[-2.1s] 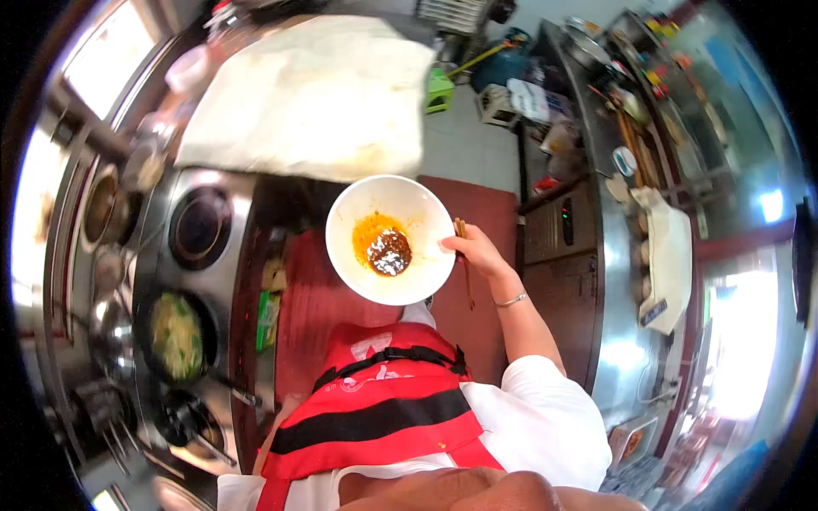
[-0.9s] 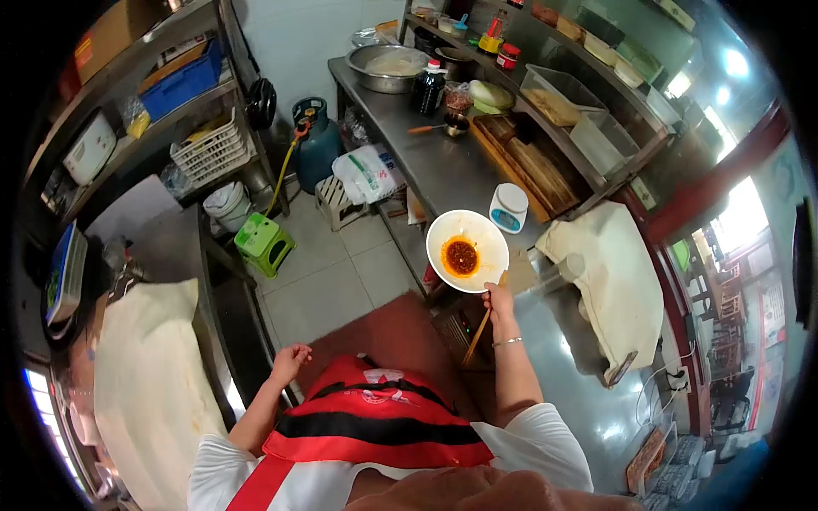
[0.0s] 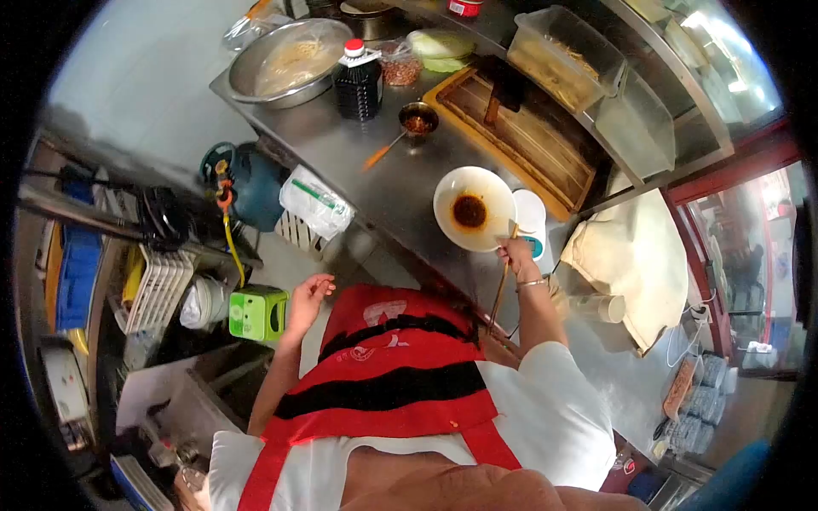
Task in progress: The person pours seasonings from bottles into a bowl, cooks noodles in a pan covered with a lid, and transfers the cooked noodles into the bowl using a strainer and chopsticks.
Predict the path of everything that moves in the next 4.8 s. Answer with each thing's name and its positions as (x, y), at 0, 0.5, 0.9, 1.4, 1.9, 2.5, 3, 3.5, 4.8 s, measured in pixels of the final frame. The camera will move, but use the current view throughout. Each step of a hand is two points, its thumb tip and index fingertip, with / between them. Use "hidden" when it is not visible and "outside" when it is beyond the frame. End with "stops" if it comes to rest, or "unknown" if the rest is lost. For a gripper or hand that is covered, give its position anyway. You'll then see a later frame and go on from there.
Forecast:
pair of wooden chopsticks: (504, 277) (469, 9) outside outside outside (490, 95) (547, 218) (547, 247) (555, 264)
soy sauce jug with yellow label and red handle: outside outside outside outside outside (463, 111) (501, 211) (499, 233) (505, 259)
yellow bottle cap: hidden hidden hidden hidden outside (453, 55) (493, 144) (492, 168) (406, 149)
left hand: (327, 283)/(333, 280) (308, 165)/(308, 157) (313, 163)/(315, 154) (317, 170)/(319, 165) (317, 170)/(320, 168) (423, 47)/(443, 23) (483, 146)/(499, 142) (487, 167)/(493, 167) (403, 152)/(406, 152)
right hand: (500, 236)/(502, 243) (454, 12)/(461, 8) outside outside outside (458, 78)/(477, 88) (503, 188)/(521, 193) (507, 215)/(518, 213) (504, 231)/(516, 236)

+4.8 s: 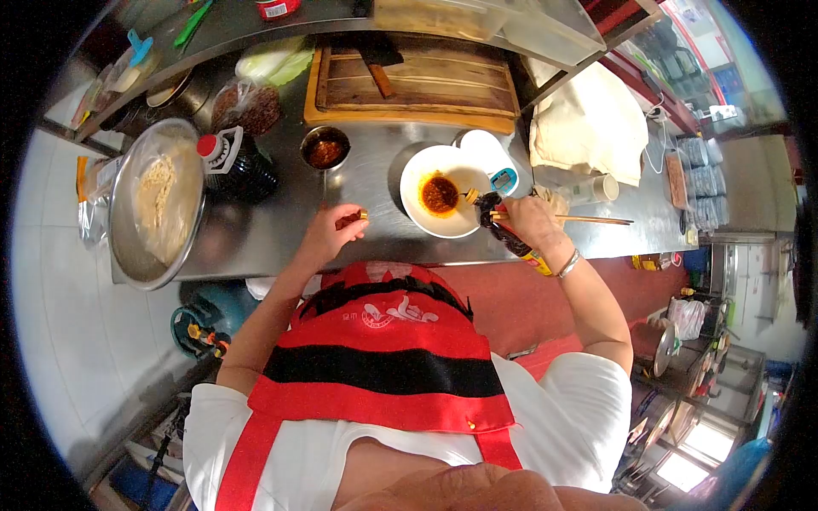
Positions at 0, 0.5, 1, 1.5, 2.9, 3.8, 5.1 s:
pair of wooden chopsticks: (562, 217) (572, 221) (560, 218) (569, 219) (566, 222) (551, 215) (426, 181)
soy sauce jug with yellow label and red handle: (513, 233) (525, 235) (509, 231) (518, 232) (515, 234) (487, 219) (366, 216)
yellow bottle cap: (362, 215) (361, 222) (366, 221) (369, 221) (368, 223) (405, 186) (297, 198)
left hand: (365, 223)/(362, 214) (363, 230)/(360, 221) (369, 230)/(365, 221) (371, 230)/(368, 220) (370, 232)/(367, 224) (404, 203)/(409, 175) (300, 212)/(300, 180)
right hand: (501, 215)/(511, 210) (511, 216)/(522, 214) (498, 215)/(510, 208) (507, 213)/(521, 208) (505, 216)/(515, 211) (493, 216)/(500, 201) (373, 219)/(374, 190)

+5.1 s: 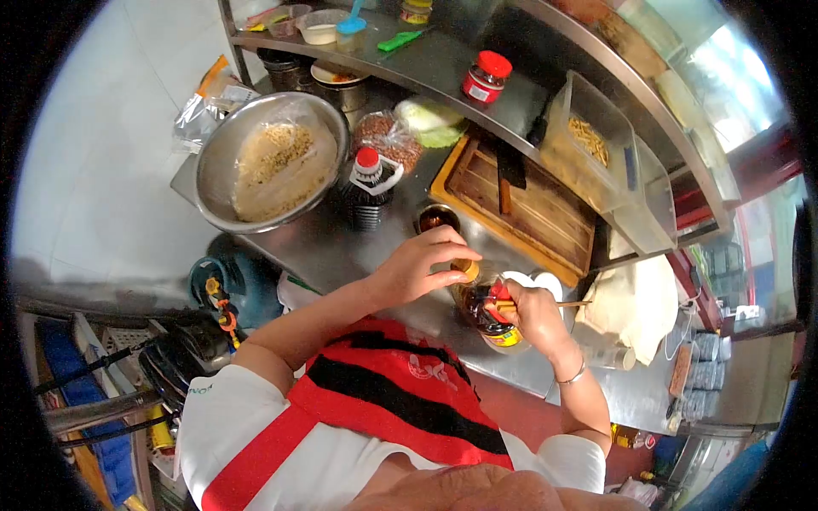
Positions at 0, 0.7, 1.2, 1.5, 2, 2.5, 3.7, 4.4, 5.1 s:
white bowl of chili sauce: (514, 287) (514, 287) (514, 287) (514, 287) (514, 287) (514, 287) (514, 287) (514, 287) (510, 316)
pair of wooden chopsticks: (543, 305) (504, 221) (487, 112) (544, 131) (560, 264) (557, 289) (504, 376) (518, 411) (499, 480)
soy sauce jug with yellow label and red handle: (488, 307) (449, 197) (411, 93) (364, 3) outside outside hidden hidden hidden
yellow bottle cap: (465, 268) (464, 141) (418, 10) outside hidden hidden hidden hidden hidden
left hand: (461, 279)/(477, 257) (450, 261)/(430, 161) (423, 141)/(373, 61) (376, 21)/outside outside outside outside (496, 323)/(493, 330) (481, 319)/(477, 323)
right hand: (494, 312)/(504, 292) (470, 214)/(481, 199) (438, 110)/(455, 87) (499, 119)/(515, 93) (540, 252)/(550, 246) (537, 276)/(545, 271) (481, 359)/(483, 356) (505, 401)/(508, 399) (505, 473)/(500, 477)

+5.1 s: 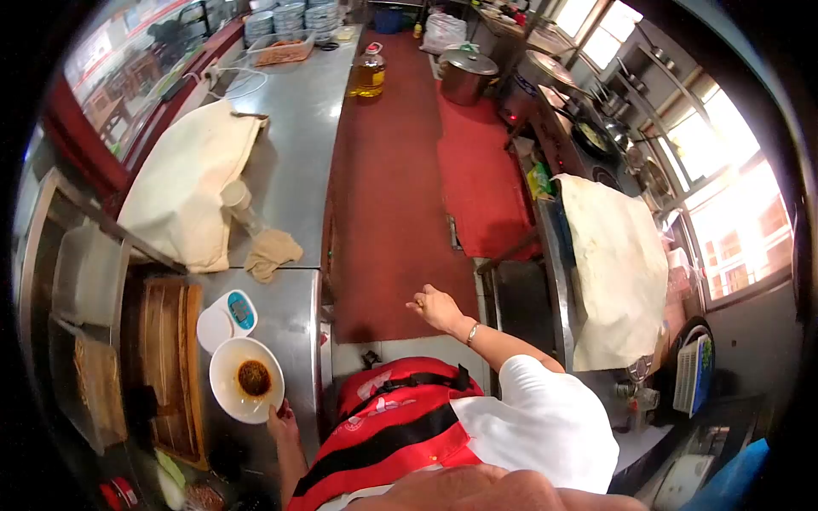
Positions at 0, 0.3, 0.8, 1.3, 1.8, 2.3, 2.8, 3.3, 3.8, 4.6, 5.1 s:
white bowl of chili sauce: (247, 379) (261, 378) (368, 259) (461, 163) (477, 120) (502, 94) (542, 96) (591, 143) (603, 171) (618, 128) (618, 128)
pair of wooden chopsticks: (422, 304) (446, 289) (500, 226) (546, 170) (552, 127) (531, 110) (562, 118) (586, 160) (572, 168) (608, 120) (600, 119)
left hand: (266, 402)/(272, 398) (282, 409)/(284, 404) (368, 303)/(366, 300) (446, 187)/(444, 193) (456, 128)/(455, 134) (479, 96)/(479, 101) (522, 81)/(521, 88) (483, 108)/(479, 108) (464, 100)/(462, 100) (522, 93)/(520, 96) (555, 107)/(557, 108)
right hand: (409, 306)/(418, 302) (435, 289)/(443, 289) (483, 223)/(487, 225) (567, 170)/(557, 174) (548, 121)/(548, 123) (526, 104)/(526, 113) (558, 109)/(555, 112) (592, 154)/(589, 156) (595, 174)/(593, 175) (614, 120)/(610, 122) (599, 119)/(600, 119)

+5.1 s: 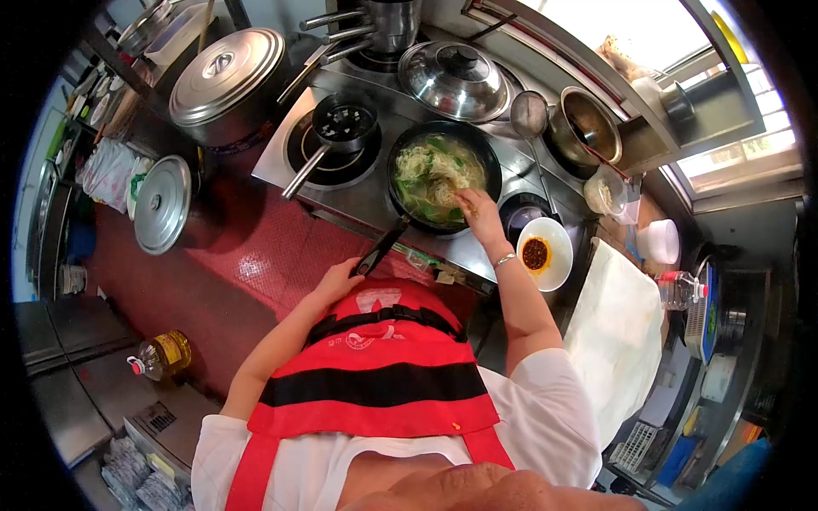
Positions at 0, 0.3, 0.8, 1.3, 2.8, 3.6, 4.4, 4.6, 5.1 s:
pair of wooden chopsticks: (461, 194) (508, 181) (477, 212) (492, 185) (477, 191) (491, 62) (479, 58) (492, 63) (500, 147)
domed steel pan lid with black knob: (454, 79) (454, 79) (454, 79) (454, 79) (454, 79) (451, 79) (451, 82) (443, 83) (444, 161)
left hand: (363, 278)/(360, 257) (362, 277)/(360, 258) (362, 276)/(359, 258) (363, 278)/(359, 261) (365, 279)/(361, 263) (322, 320)/(324, 317) (329, 397)/(337, 396) (319, 389)/(327, 387) (303, 360)/(312, 359)
right hand: (461, 201)/(461, 195) (522, 181)/(518, 182) (495, 208)/(486, 211) (502, 180)/(500, 180) (492, 186)/(491, 186) (483, 61)/(494, 56) (454, 54)/(468, 48) (451, 52)/(465, 43) (449, 142)/(463, 117)

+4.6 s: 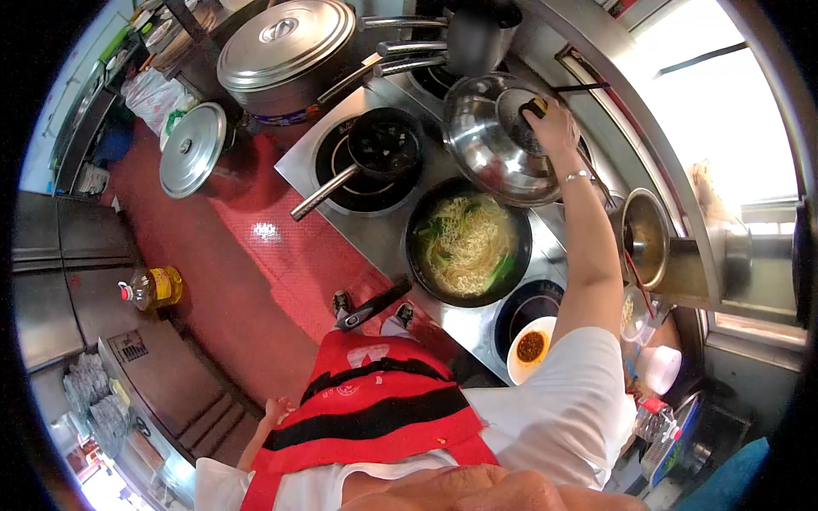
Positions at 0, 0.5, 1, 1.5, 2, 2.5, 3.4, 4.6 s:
pair of wooden chopsticks: (569, 144) (535, 259) (524, 278) (528, 279) (518, 294) (281, 402) (240, 314) (154, 335)
domed steel pan lid with black knob: (507, 138) (469, 241) (464, 248) (465, 248) (437, 286) (437, 286) hidden hidden
left hand: (282, 392)/(289, 394) (276, 361)/(284, 362) (272, 364)/(277, 364) (275, 359)/(283, 362) (281, 369)/(284, 366) (291, 403)/(294, 407) (287, 434)/(289, 432) (253, 433)/(257, 433)
right hand: (526, 114)/(548, 107) (481, 230)/(509, 207) (477, 247)/(502, 225) (479, 247)/(504, 223) (478, 261)/(488, 240) (273, 406)/(264, 393) (237, 321)/(241, 309) (155, 336)/(156, 333)

